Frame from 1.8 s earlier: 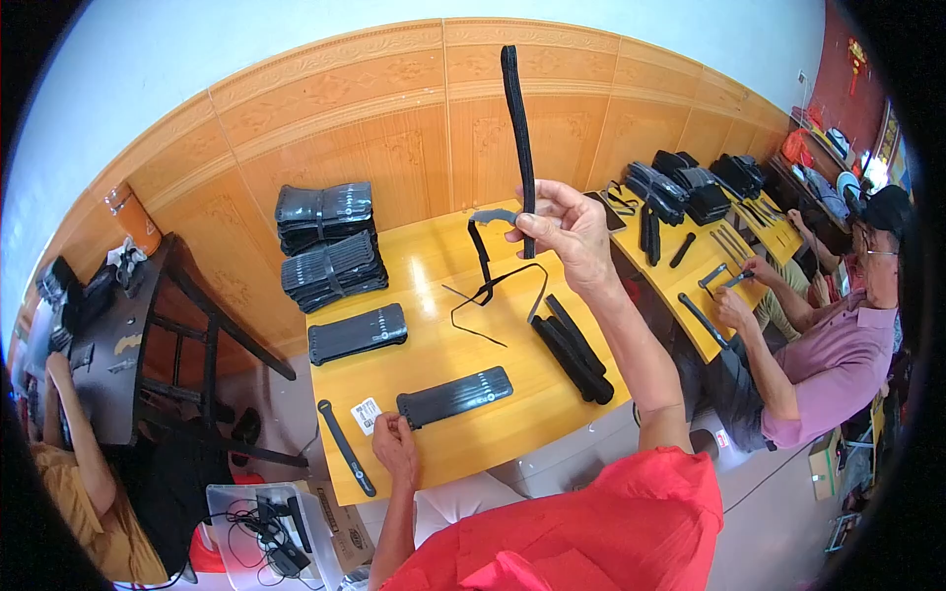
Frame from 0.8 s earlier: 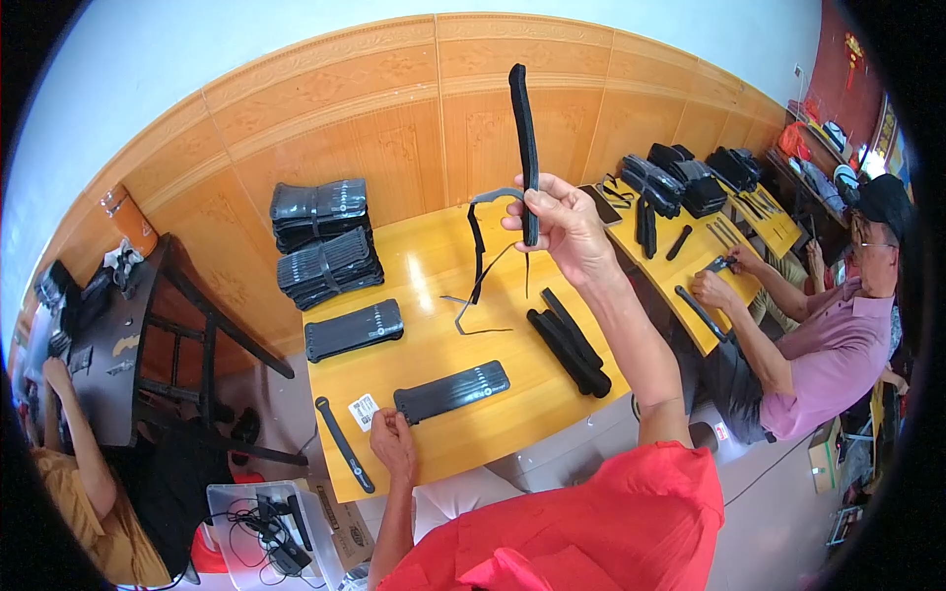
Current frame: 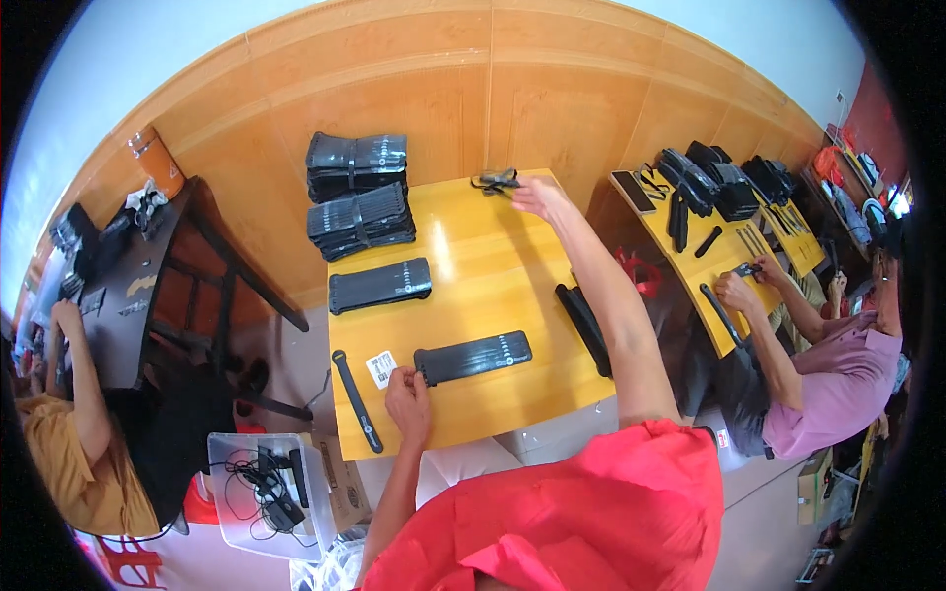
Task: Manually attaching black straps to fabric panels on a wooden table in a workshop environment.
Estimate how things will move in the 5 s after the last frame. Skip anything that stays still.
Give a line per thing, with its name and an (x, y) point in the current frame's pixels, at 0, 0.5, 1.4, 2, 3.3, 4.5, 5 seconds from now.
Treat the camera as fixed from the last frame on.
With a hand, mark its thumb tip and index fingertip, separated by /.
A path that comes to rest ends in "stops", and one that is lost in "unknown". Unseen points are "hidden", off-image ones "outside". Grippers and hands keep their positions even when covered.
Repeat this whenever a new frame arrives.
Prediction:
black strap stack with logo: (355, 402) (355, 402) (320, 421) (406, 374) (382, 392) (411, 406) (400, 431)
left hand: (419, 374)/(415, 373) (423, 374)/(414, 376) (346, 433)/(345, 426) (429, 414)/(446, 399) (452, 421)/(447, 411) (426, 460)/(439, 474) (432, 462)/(443, 479)
right hand: (519, 172)/(520, 180) (554, 298)/(545, 300) (536, 394)/(529, 390) (461, 444)/(452, 425) (474, 438)/(465, 430) (447, 452)/(441, 452) (453, 457)/(438, 448)

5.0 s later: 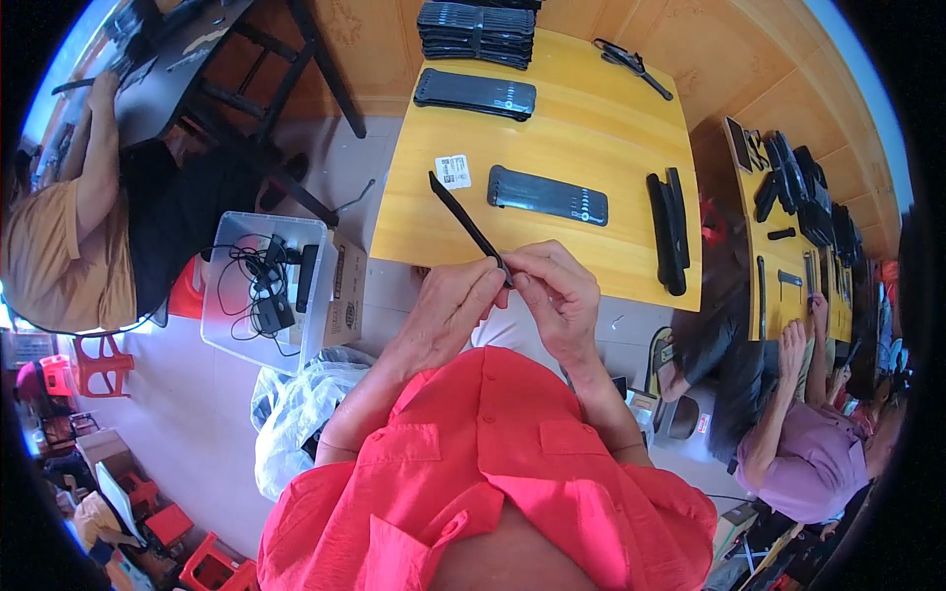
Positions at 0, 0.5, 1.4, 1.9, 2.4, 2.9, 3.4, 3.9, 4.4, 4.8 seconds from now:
black strap stack with logo: (469, 225) (469, 224) (449, 214) (455, 214) (444, 218) (432, 229) (459, 206) (434, 222) (440, 218) (439, 226)
left hand: (495, 272)/(492, 300) (502, 275)/(495, 296) (502, 279)/(500, 279) (501, 266)/(500, 275) (506, 273)/(498, 280) (500, 270)/(487, 282) (501, 270)/(493, 280) (496, 286)/(483, 297) (500, 274)/(476, 292) (475, 285)/(459, 306)
right hand: (517, 277)/(509, 256) (521, 273)/(510, 254) (525, 271)/(509, 255) (519, 271)/(509, 253) (521, 270)/(513, 256) (514, 263)/(508, 255) (526, 259)/(519, 248) (513, 280)/(504, 275) (503, 273)/(498, 269) (487, 285)/(485, 284)

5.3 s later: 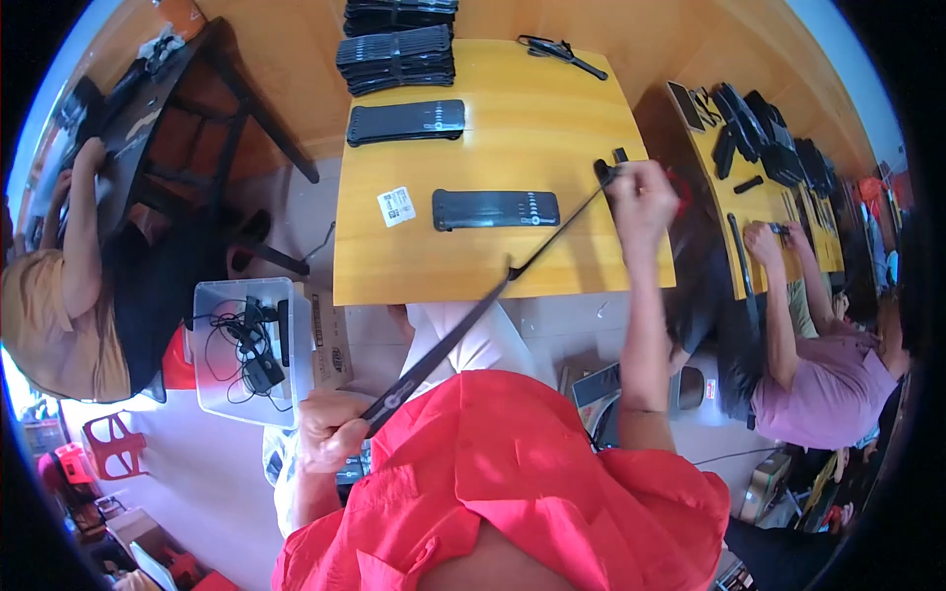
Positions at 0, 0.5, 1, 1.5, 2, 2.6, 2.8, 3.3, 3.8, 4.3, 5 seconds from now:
black strap stack with logo: (439, 352) (341, 269) (375, 243) stops
black strap with logo: (562, 228) (658, 117) (583, 166) (489, 319) (498, 316) (493, 260) (495, 242) (492, 230) stops
left hand: (368, 419)/(364, 428) (328, 322)/(343, 348) (362, 307)/(366, 318) (485, 313)/(499, 325) (494, 320)/(490, 314) (440, 267)/(443, 267) (437, 243)/(438, 241) (433, 231)/(432, 223) (431, 231)/(427, 225) stops
right hand: (616, 171)/(614, 174) (707, 180)/(704, 168) (670, 217)/(666, 204) (540, 320)/(533, 303) (523, 325)/(512, 306) (561, 254)/(559, 254) (561, 240)/(559, 239) (555, 228)/(557, 225) stops

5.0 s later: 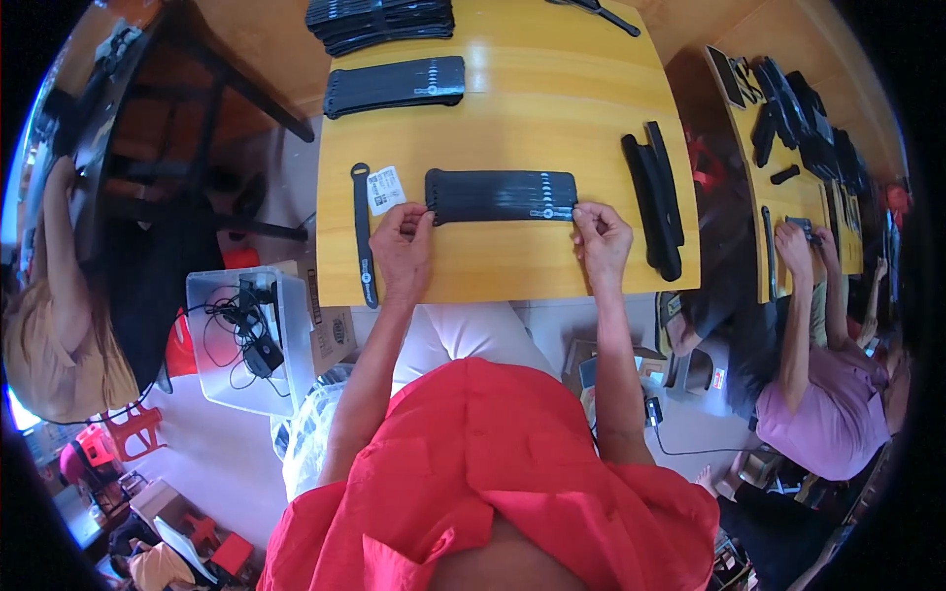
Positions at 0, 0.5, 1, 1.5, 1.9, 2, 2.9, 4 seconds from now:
right hand: (576, 211)/(577, 209) (574, 210)/(575, 210) (574, 210)/(575, 211) (574, 209)/(575, 212) (573, 208)/(574, 210) (572, 206)/(574, 208) (527, 193)/(547, 169) (547, 185)/(566, 162)

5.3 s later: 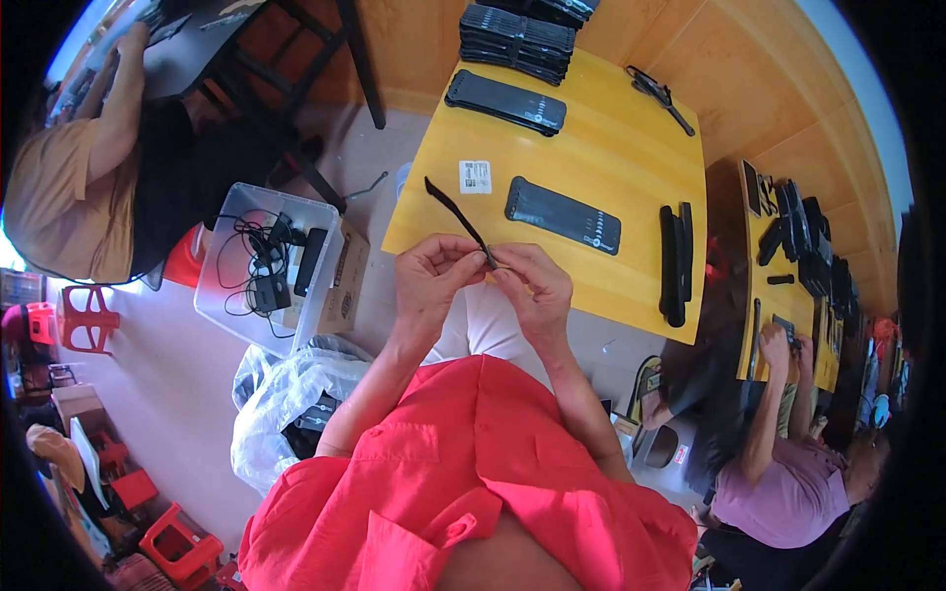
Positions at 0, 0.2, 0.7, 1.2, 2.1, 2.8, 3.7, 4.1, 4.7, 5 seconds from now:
black strap stack with logo: (460, 219) (464, 212) (485, 208) (469, 225) (463, 225) (470, 220) (465, 224) (469, 225) (489, 209) (474, 213)
left hand: (477, 255)/(477, 244) (484, 259)/(481, 246) (496, 262)/(497, 249) (494, 264)/(495, 259) (490, 261)/(491, 257) (490, 262)/(492, 258) (488, 282)/(486, 279) (490, 288)/(488, 285) (484, 289)/(480, 280) (473, 277)/(468, 273)
right hand: (497, 272)/(494, 253) (503, 266)/(498, 246) (509, 266)/(509, 247) (510, 269)/(506, 253) (505, 269)/(500, 261) (505, 270)/(500, 259) (501, 281)/(499, 276) (501, 285)/(495, 284) (491, 283)/(486, 279) (480, 279)/(479, 275)

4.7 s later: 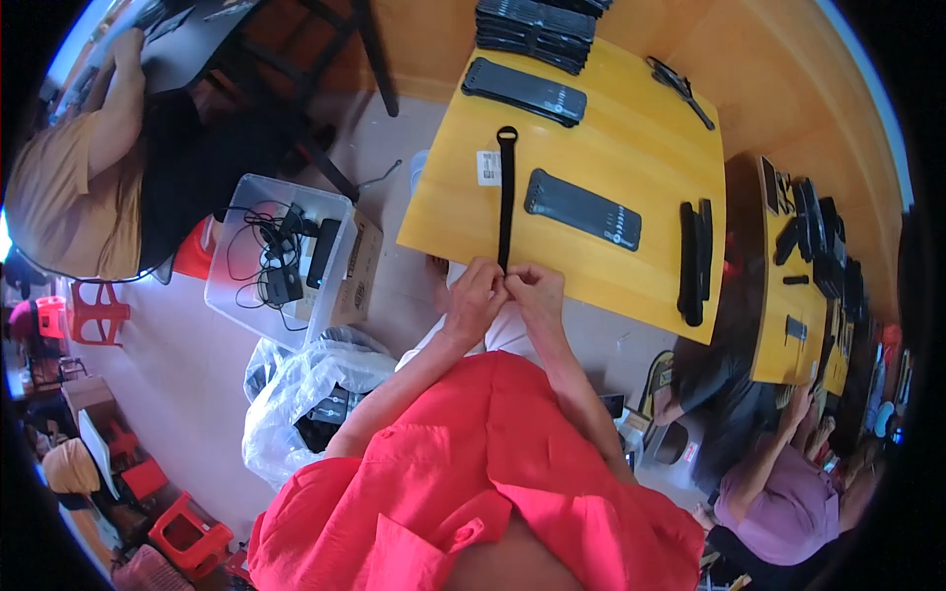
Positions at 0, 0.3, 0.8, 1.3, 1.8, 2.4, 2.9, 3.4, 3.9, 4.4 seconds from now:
black strap stack with logo: (507, 199) (491, 204) (481, 200) (460, 205) (443, 206) (441, 211) (447, 202) (475, 200) (456, 209) (499, 218)
left hand: (501, 282)/(498, 274) (490, 269)/(485, 266) (488, 263)/(485, 259) (490, 259)/(487, 256) (497, 257)/(484, 260) (487, 260)/(474, 265) (481, 256)/(473, 258) (478, 256)/(477, 267) stops
right hand: (508, 275)/(503, 271) (497, 272)/(496, 268) (500, 265)/(501, 259) (502, 263)/(501, 254) (501, 266)/(501, 263) (493, 264)/(487, 261) (492, 258)/(490, 260) (500, 254)/(499, 247) (492, 260)/(494, 258) (496, 257)/(493, 258)

